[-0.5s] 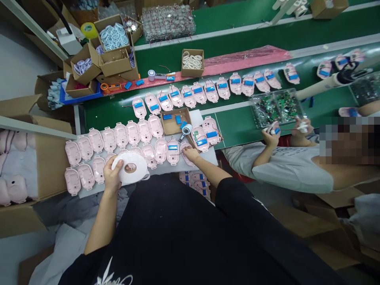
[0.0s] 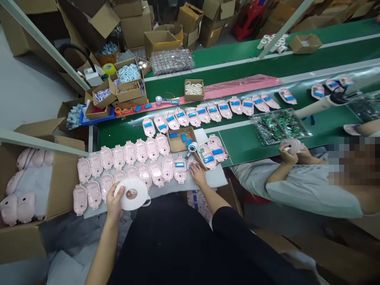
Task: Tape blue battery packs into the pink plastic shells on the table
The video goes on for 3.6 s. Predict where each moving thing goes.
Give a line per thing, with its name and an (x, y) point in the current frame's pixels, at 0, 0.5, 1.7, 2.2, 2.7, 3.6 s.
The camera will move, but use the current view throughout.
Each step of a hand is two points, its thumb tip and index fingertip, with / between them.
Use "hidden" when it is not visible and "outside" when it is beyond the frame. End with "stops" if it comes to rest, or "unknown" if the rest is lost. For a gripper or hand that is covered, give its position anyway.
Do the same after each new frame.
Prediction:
white tape roll: (131, 193) (116, 187) (93, 173) (96, 184) (99, 195) (99, 205)
blue battery pack: (173, 135) (173, 135) (173, 135) (176, 135) (179, 135) (116, 191)
left hand: (125, 185)/(123, 182) (109, 180)/(107, 177) (79, 172)/(88, 164) unknown
right hand: (192, 170)/(190, 166) (192, 168)/(191, 163) (158, 159)/(159, 164) (174, 138)/(173, 136) (172, 135)/(175, 134) (109, 202)/(110, 186)

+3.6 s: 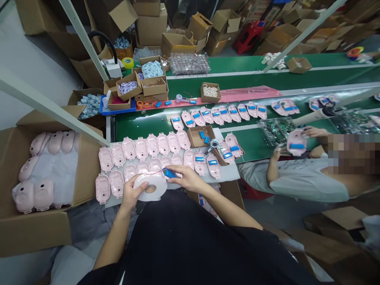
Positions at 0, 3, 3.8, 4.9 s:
white tape roll: (150, 187) (151, 172) (160, 174) (141, 175)
blue battery pack: (170, 173) (189, 157) stops
blue battery pack: (202, 135) hidden (174, 171) (180, 157)
left hand: (148, 182)/(146, 176) (141, 158)/(139, 157) (154, 164)/(155, 161) (136, 168)/(132, 166)
right hand: (168, 182)/(164, 168) (199, 131)/(201, 131) (178, 175)/(173, 163) (177, 158)/(178, 156)

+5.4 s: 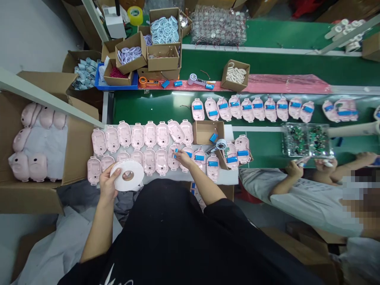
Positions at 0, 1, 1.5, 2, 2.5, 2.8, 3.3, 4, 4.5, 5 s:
white tape roll: (127, 175) (129, 172) (131, 170) (133, 181) (123, 197) (119, 197) (143, 191) (154, 195) (158, 194) (128, 171)
blue battery pack: (176, 151) (174, 150) (173, 152) (171, 148) (171, 148) (171, 147) (160, 161) (162, 164) (162, 161) (175, 152)
pink plastic shell: (173, 158) (173, 158) (173, 158) (169, 156) (168, 156) (165, 155) (161, 170) (166, 172) (164, 166) (174, 157)
left hand: (121, 168)/(119, 163) (124, 166)/(123, 160) (124, 163)/(125, 157) (125, 177)/(127, 167) (116, 190)/(119, 180) (114, 189)/(117, 179) (143, 183)/(150, 175) (159, 188)/(160, 186) (164, 185)/(165, 182) (117, 158)/(123, 154)
right hand: (174, 154)/(176, 152) (177, 154)/(174, 148) (176, 153)/(173, 151) (173, 154)/(172, 151) (171, 151)/(173, 147) (172, 151)/(174, 146) (162, 167)/(159, 159) (174, 169)/(166, 169) (173, 169)/(166, 165) (183, 162)/(178, 165)

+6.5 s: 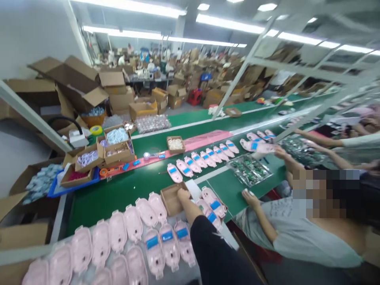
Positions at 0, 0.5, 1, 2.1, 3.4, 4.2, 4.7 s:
blue battery pack: hidden (160, 213) (132, 273) outside hidden (136, 261) (136, 258)
pink plastic shell: (137, 265) (137, 265) (137, 265) (137, 265) (137, 265) (134, 275) (129, 271)

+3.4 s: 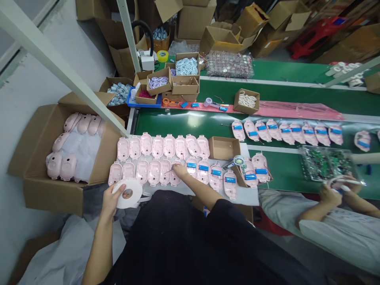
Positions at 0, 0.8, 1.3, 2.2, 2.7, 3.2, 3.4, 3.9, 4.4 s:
white tape roll: (127, 192) (138, 188) (146, 186) (138, 192) (133, 196) (136, 195) (138, 185) (142, 182) (143, 167)
left hand: (126, 185)/(124, 186) (138, 180)/(135, 183) (147, 179)/(143, 180) (139, 185)/(136, 185) (133, 189)/(131, 189) (138, 187)/(134, 188) (137, 179)/(134, 175) (132, 183)/(138, 170) (133, 167)/(135, 163)
right hand: (177, 169)/(174, 167) (179, 172)/(175, 166) (178, 171)/(176, 165) (177, 174)/(177, 164) (177, 177)/(176, 169) (177, 176)/(176, 170) (176, 175)/(175, 170) (171, 175)/(169, 169) (188, 174)/(189, 172)

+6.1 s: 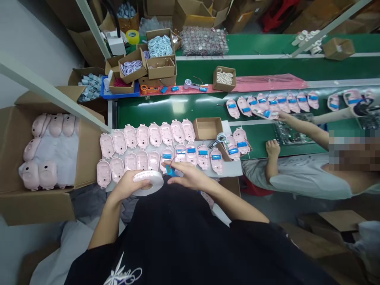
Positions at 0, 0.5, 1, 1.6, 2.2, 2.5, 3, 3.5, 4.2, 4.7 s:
white tape roll: (147, 183) (136, 188) (109, 194) (90, 201) (98, 211) (103, 205) (130, 182) (141, 184) (135, 184) (134, 186)
blue battery pack: (169, 169) (153, 172) (125, 164) (151, 156) (152, 162) (149, 162) (182, 146) (192, 102) stops
pink plastic shell: (154, 162) (154, 162) (154, 162) (154, 162) (154, 162) (150, 168) (179, 151) (193, 105) (190, 104) (190, 104)
left hand: (150, 182)/(148, 180) (137, 183)/(137, 184) (109, 188)/(108, 194) (89, 196)/(92, 198) (94, 203)/(97, 205) (99, 199)/(102, 198) (126, 175)/(126, 177) (137, 176)/(133, 179) (132, 177)/(132, 179) (129, 178)/(130, 179)
right hand: (168, 183)/(161, 164) (152, 176)/(150, 164) (128, 171)/(126, 159) (150, 158)/(151, 150) (156, 164)/(154, 160) (154, 162)/(151, 161) (178, 149)/(177, 141) (192, 102)/(191, 102) (180, 166)/(179, 168) (181, 160)/(182, 166)

